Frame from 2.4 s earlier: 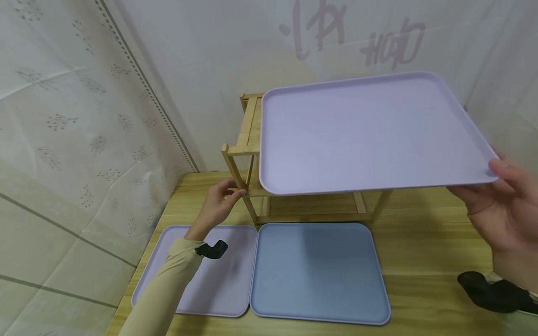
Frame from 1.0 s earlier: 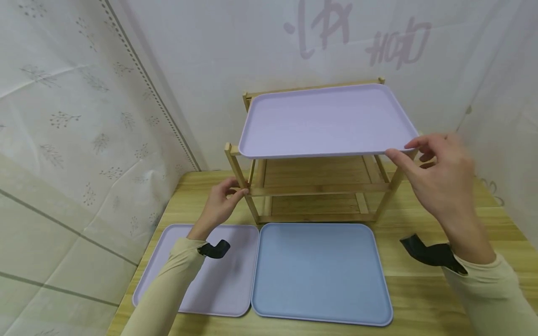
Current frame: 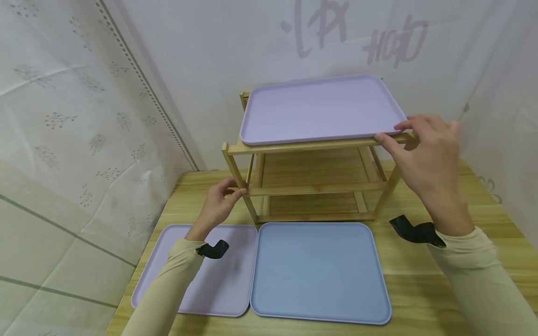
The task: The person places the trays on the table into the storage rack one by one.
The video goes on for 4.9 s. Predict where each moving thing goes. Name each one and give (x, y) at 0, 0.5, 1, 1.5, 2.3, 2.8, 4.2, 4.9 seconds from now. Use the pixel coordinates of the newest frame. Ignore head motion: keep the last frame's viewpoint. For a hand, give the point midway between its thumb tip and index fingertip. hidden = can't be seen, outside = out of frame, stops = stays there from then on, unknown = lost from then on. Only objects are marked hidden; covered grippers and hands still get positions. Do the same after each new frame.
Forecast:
right hand: (383, 134) (383, 129) (385, 127) (391, 126) (415, 130) (431, 150) (374, 245) (372, 256)

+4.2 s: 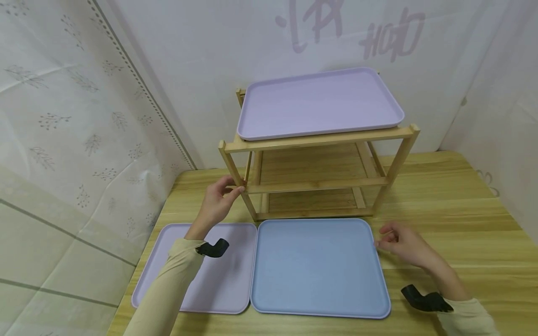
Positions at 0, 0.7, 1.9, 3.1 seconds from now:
right hand: (373, 240) (371, 251) (373, 268) (373, 264)

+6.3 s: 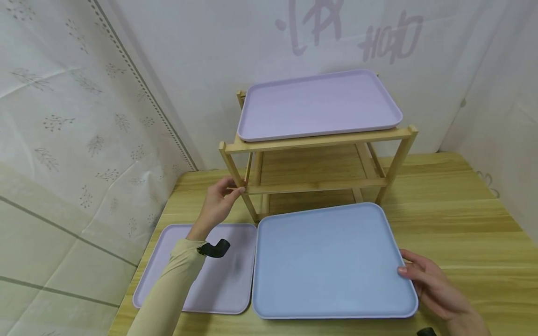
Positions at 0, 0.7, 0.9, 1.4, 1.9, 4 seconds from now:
blue plastic tray: hidden (333, 258) (333, 256) (332, 247) (329, 234) hidden

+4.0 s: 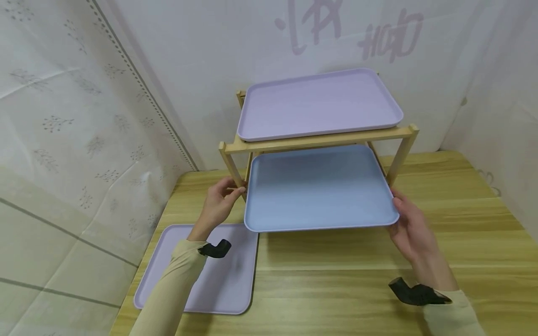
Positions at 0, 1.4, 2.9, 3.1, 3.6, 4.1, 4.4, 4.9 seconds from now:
blue plastic tray: hidden (317, 179) (313, 162) (313, 159) (313, 158) stops

